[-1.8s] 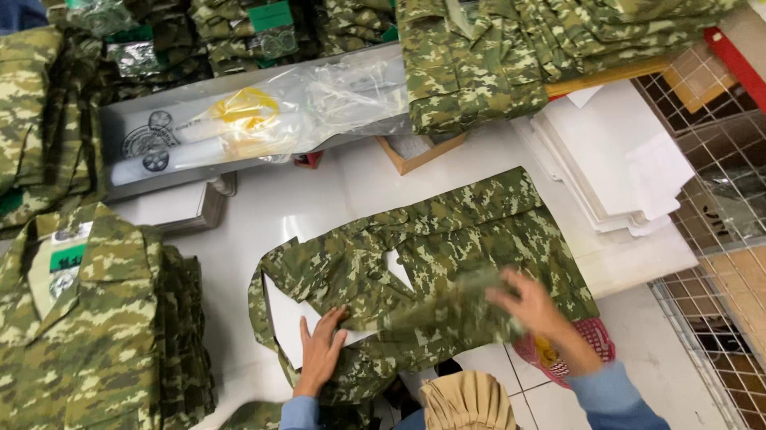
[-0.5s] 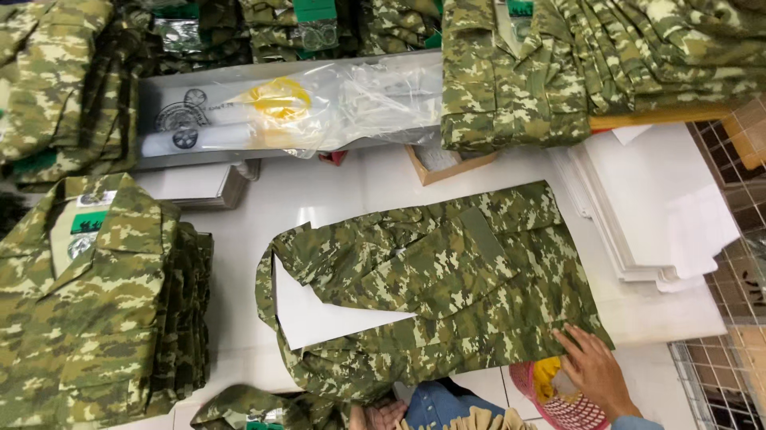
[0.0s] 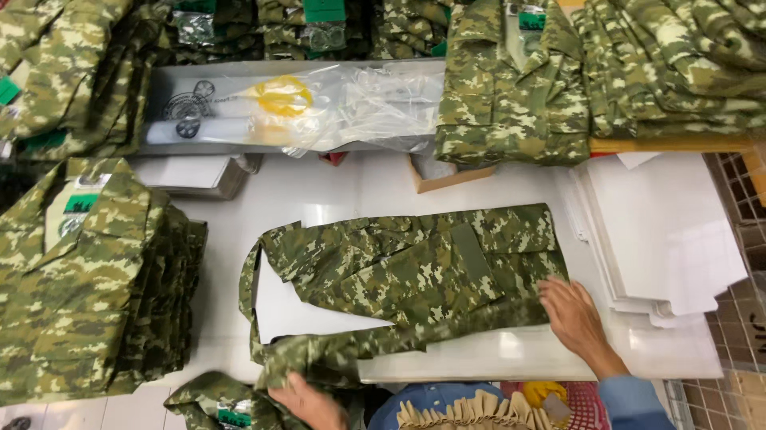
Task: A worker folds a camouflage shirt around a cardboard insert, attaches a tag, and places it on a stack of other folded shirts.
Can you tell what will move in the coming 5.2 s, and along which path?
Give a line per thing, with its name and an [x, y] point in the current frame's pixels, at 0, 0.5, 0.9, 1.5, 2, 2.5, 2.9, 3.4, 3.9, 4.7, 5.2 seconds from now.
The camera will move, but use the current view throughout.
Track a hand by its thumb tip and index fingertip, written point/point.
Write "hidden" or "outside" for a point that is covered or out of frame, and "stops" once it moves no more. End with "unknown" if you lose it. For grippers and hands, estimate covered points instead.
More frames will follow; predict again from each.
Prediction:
camouflage shirt: [407, 287] [395, 269] [397, 269] [400, 289] [401, 282] [404, 281] [401, 277] [404, 278] [403, 274] [413, 281] [413, 292]
left hand: [294, 362]/[267, 373] [378, 289]/[372, 264] [368, 277]/[368, 268] [366, 295]/[370, 292] [330, 325]/[322, 308] [285, 312]/[279, 316] [278, 306]/[278, 309] [279, 304]/[280, 309] [290, 276]/[288, 282] [294, 292]/[292, 295] [292, 295]/[289, 299]
right hand: [543, 312]/[537, 307] [517, 273]/[523, 280] [529, 258]/[539, 258] [480, 312]/[497, 284] [285, 285]/[316, 283] [393, 213]/[413, 199] [315, 269]/[314, 257] [299, 282]/[303, 281] [293, 286]/[299, 283] [342, 280]/[344, 253] [520, 178]/[515, 190]

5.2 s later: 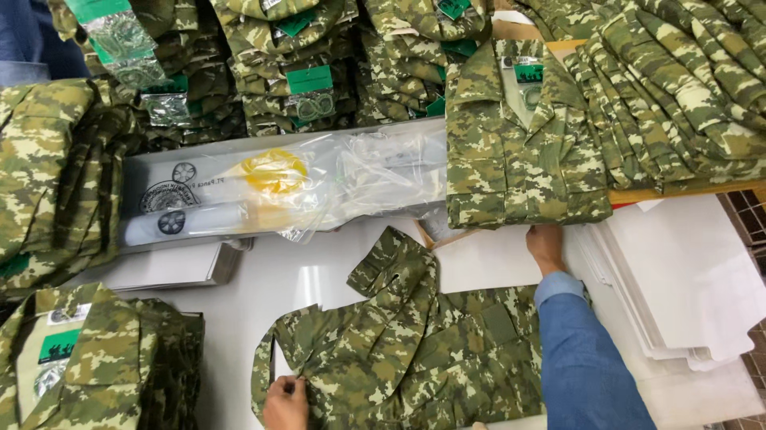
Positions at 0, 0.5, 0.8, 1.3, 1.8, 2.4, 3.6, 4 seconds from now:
camouflage shirt: [431, 358] [421, 352] [433, 351] [421, 352] [424, 344] [429, 340] [432, 371] [433, 369]
left hand: [301, 381]/[298, 386] [302, 375]/[293, 376] [303, 378]/[298, 374] [299, 382]/[293, 378] [299, 383]/[291, 383] [299, 382]/[289, 385] [357, 398]/[358, 385] [342, 373]/[348, 366]
right hand: [529, 228]/[526, 241] [511, 248]/[519, 246] [360, 353]/[356, 343] [289, 393]/[294, 387] [285, 379]/[285, 377] [301, 375]/[299, 383] [440, 275]/[438, 271] [587, 369]/[560, 365]

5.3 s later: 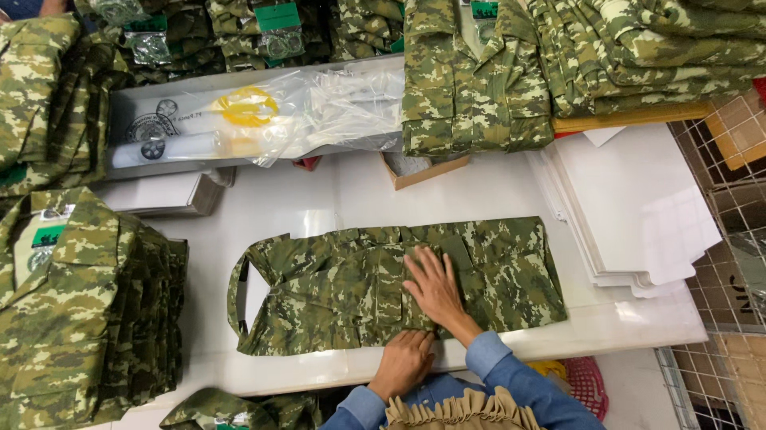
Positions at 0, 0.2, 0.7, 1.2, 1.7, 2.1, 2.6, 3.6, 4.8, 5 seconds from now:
camouflage shirt: [401, 284] [402, 285] [398, 289] [399, 286] [309, 287] [322, 293] [398, 286] [393, 287] [394, 291] [396, 292]
left hand: [430, 360]/[429, 349] [401, 317]/[388, 303] [404, 314]/[395, 285] [387, 322]/[388, 299] [380, 351]/[373, 343] [387, 347]/[386, 353] [336, 292]/[336, 284] [333, 238]/[337, 255] [357, 279]/[340, 272] [371, 267]/[350, 274]
right hand: [405, 286]/[405, 258] [422, 261]/[428, 246] [506, 268]/[543, 252] [520, 276]/[526, 270] [220, 329]/[226, 319] [364, 231]/[365, 233] [455, 271]/[460, 276] [407, 208]/[408, 217] [377, 263]/[370, 236] [375, 266]/[368, 240]

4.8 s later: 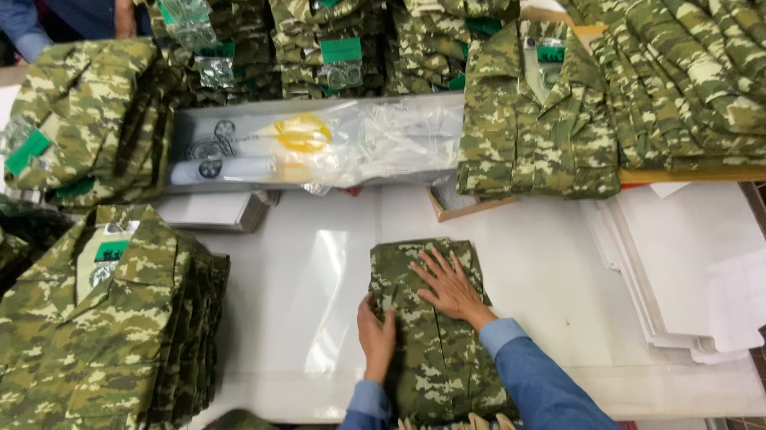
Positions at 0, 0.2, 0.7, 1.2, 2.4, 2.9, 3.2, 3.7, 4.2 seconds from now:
camouflage shirt: [433, 332] [435, 333] [439, 336] [443, 345] [445, 354] [437, 347] [438, 350] [439, 352] [436, 357]
white cardboard insert: hidden hidden hidden [420, 284] [409, 293] [428, 286] [430, 289] [445, 282] [449, 285]
left hand: [396, 316]/[378, 306] [409, 303]/[386, 307] [410, 305]/[395, 312] [418, 305]/[402, 285] [397, 307]/[404, 297] [395, 310]/[390, 306] [393, 306]/[391, 303] [395, 299]/[393, 294] [392, 299]/[391, 296]
right hand: [417, 301]/[411, 272] [415, 304]/[409, 275] [415, 305]/[408, 275] [426, 324]/[430, 312] [404, 307]/[413, 296] [430, 240]/[428, 240] [447, 196]/[447, 196] [400, 299]/[400, 302] [387, 290]/[389, 291]

